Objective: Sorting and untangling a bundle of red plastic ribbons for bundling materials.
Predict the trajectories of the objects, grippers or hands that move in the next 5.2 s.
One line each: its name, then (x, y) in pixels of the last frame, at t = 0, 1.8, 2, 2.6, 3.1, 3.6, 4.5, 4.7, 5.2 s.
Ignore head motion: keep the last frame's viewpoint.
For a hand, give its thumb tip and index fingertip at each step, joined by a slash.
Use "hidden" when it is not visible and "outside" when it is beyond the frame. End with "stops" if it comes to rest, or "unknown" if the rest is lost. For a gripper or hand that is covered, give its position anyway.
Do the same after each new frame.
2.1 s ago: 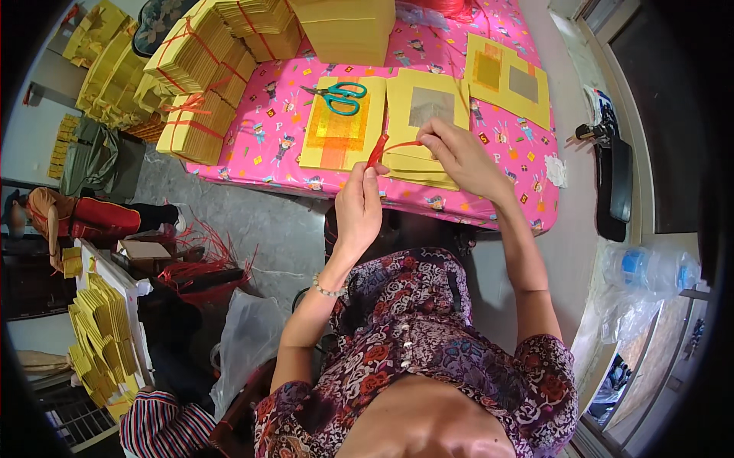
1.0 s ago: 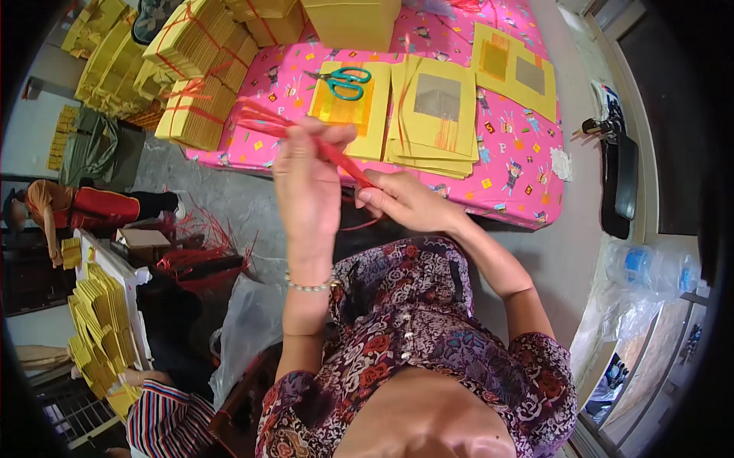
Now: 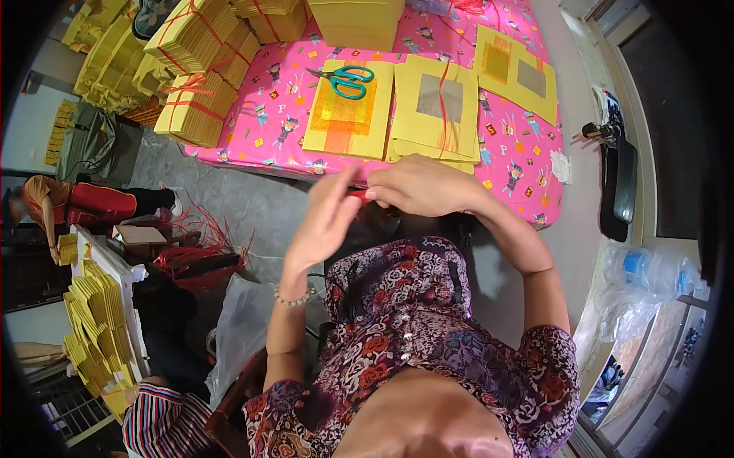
bundle of red plastic ribbons: (359, 197) (375, 169) (379, 174) (396, 135) (425, 128) (349, 124) (299, 206) (303, 202) (276, 171)
left hand: (351, 197)/(349, 178) (301, 203)/(303, 203) (346, 194)/(341, 170) (383, 160)/(389, 159) (419, 156)/(418, 143) (370, 136)/(385, 135) (127, 249)/(136, 260) (154, 228)/(165, 238) (194, 211)/(208, 210)
right hand: (376, 194)/(391, 198) (457, 145)/(468, 156) (431, 158)/(442, 158) (444, 125)/(441, 124) (432, 117)/(411, 105) (408, 140)/(376, 125) (419, 172)/(429, 166) (387, 163)/(399, 156) (333, 95)/(334, 90)

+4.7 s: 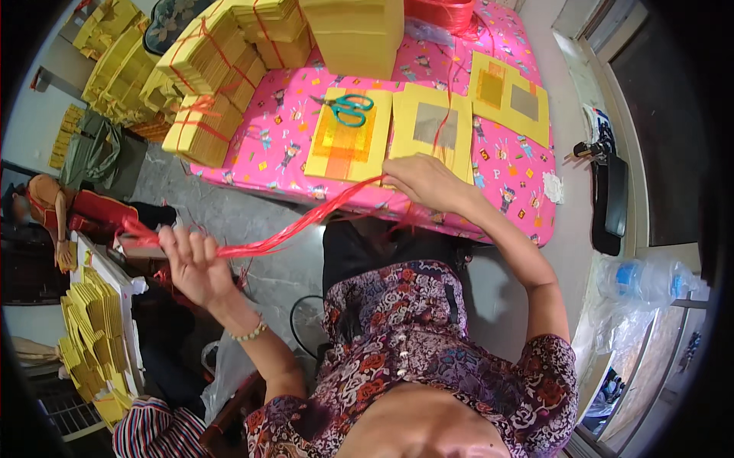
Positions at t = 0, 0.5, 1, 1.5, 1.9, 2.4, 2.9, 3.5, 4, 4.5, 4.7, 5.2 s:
bundle of red plastic ribbons: (305, 222) (280, 192) (304, 242) (311, 227) (333, 216) (326, 189) (357, 203) (358, 195) (373, 202) (372, 194) (363, 217) (359, 239)
left hand: (162, 239)/(172, 250) (202, 226)/(215, 226) (235, 213)/(246, 215) (305, 194)/(311, 199) (298, 228)/(299, 249) (220, 215)/(229, 233) (316, 199)/(316, 177) (281, 228)/(283, 239) (372, 206)/(369, 199) (337, 216)/(336, 216) (329, 225)/(327, 229) (298, 240)/(296, 247)
right hand: (385, 187)/(395, 181) (334, 122)/(335, 117) (326, 188)/(328, 181) (314, 193)/(322, 184) (375, 207)/(385, 214) (429, 181)/(443, 191) (392, 189)/(402, 190) (437, 171)/(450, 182) (374, 197)/(383, 191) (413, 193)/(423, 187) (412, 214)/(422, 202) (436, 246)/(451, 227)

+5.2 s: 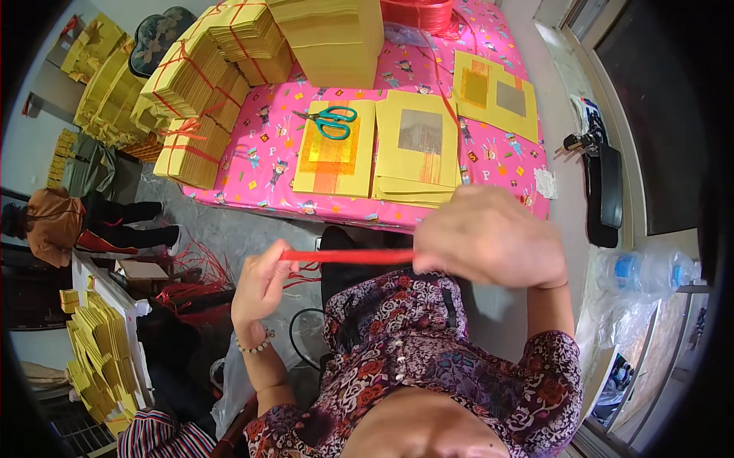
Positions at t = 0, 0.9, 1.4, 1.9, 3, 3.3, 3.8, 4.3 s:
bundle of red plastic ribbons: (347, 256) (380, 201) (390, 157) (404, 158) (297, 230) (279, 251) (253, 252) (251, 244)
left hand: (290, 258)/(289, 266) (384, 213)/(382, 192) (385, 182)/(388, 173) (398, 180)/(396, 171) (169, 215)/(183, 221) (254, 208)/(265, 213) (306, 218)/(309, 216) (254, 240)/(252, 234)
right hand: (423, 262)/(438, 242) (392, 204)/(403, 193) (408, 144)/(403, 146) (416, 141)/(397, 140) (372, 209)/(375, 203) (312, 204)/(310, 196) (258, 228)/(257, 221) (267, 234)/(268, 229)

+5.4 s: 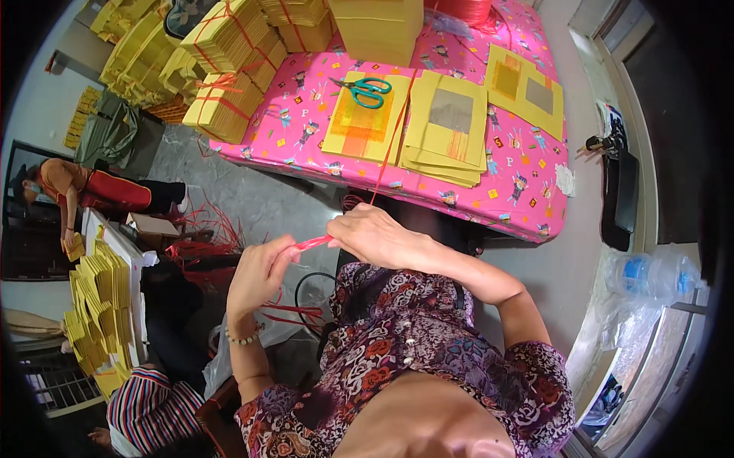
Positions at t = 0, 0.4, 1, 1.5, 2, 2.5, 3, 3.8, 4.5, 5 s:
bundle of red plastic ribbons: (312, 243) (306, 231) (258, 186) (296, 234) (294, 198) (264, 193) (268, 226) (274, 263) (300, 232) (274, 201)
left hand: (297, 250)/(291, 258) (255, 262)/(254, 272) (234, 218)/(236, 227) (298, 208)/(285, 187) (282, 205)/(285, 214) (234, 195)/(234, 199) (257, 238)/(254, 239) (217, 288)/(214, 290) (298, 234)/(294, 234) (206, 241)/(212, 248)
right hand: (332, 248)/(344, 239) (362, 207)/(366, 200) (308, 146)/(304, 143) (300, 209)/(293, 203) (317, 188)/(315, 181) (386, 220)/(377, 209) (355, 233)/(344, 210) (357, 233)/(367, 233) (307, 223)/(319, 218) (338, 178)/(351, 181)

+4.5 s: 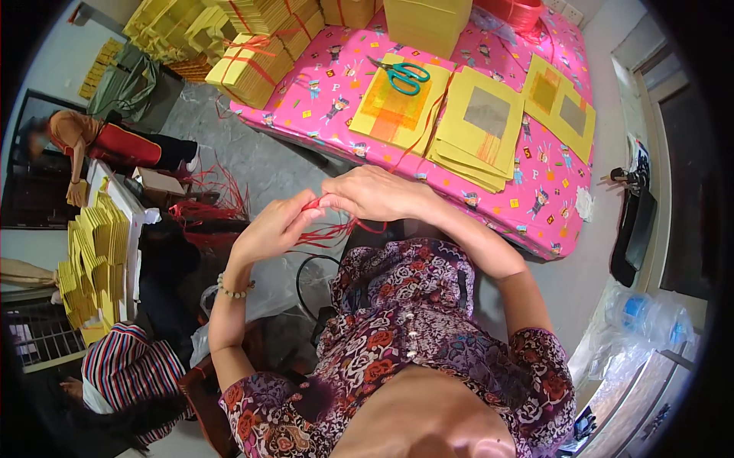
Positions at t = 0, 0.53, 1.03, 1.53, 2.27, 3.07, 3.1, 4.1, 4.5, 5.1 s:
bundle of red plastic ribbons: (317, 208) (294, 172) (344, 190) (361, 181) (383, 142) (387, 130) (380, 129) (311, 188) (318, 196) (303, 162)
left hand: (315, 211)/(311, 210) (214, 204)/(218, 212) (339, 196)/(341, 198) (340, 201)/(338, 184) (368, 156)/(367, 156) (386, 139)/(390, 130) (378, 137)/(384, 130) (308, 176)/(310, 147) (314, 195)/(318, 203) (238, 188)/(236, 178)
right hand: (327, 200)/(338, 197) (367, 159)/(379, 164) (353, 187)/(368, 181) (391, 180)/(399, 173) (429, 125)/(431, 121) (397, 132)/(382, 123) (394, 136)/(377, 125) (333, 189)/(344, 183) (338, 195)/(341, 187) (355, 164)/(369, 159)

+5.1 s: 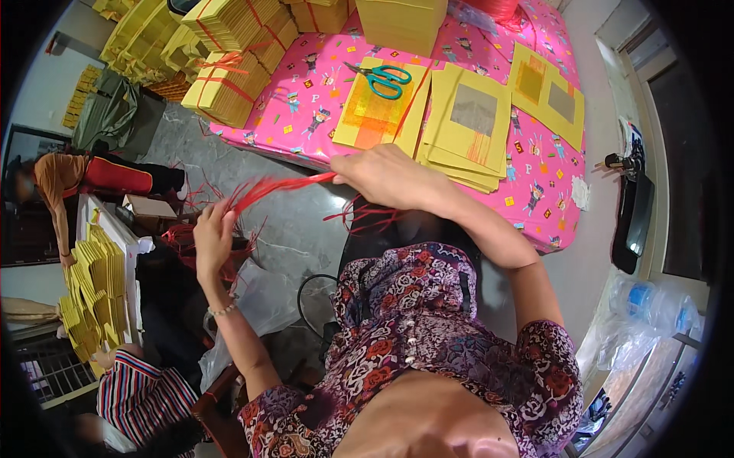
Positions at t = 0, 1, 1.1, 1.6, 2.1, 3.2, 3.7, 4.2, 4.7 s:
bundle of red plastic ribbons: (287, 183) (302, 182) (307, 203) (337, 184) (359, 194) (353, 148) (358, 136) (294, 144) (274, 231)
left hand: (225, 215)/(223, 204) (240, 212)/(233, 197) (275, 199)/(267, 174) (279, 211)/(280, 223) (364, 198)/(365, 173) (357, 160)/(367, 166) (358, 153)/(357, 141) (298, 143)/(320, 163) (141, 218)/(162, 224)
right hand: (338, 182)/(353, 174) (358, 191)/(369, 180) (347, 197)/(356, 187) (409, 169)/(415, 165) (370, 194)/(375, 184) (399, 128)/(395, 125) (362, 136)/(351, 133) (338, 179)/(340, 135) (363, 247)/(367, 249)

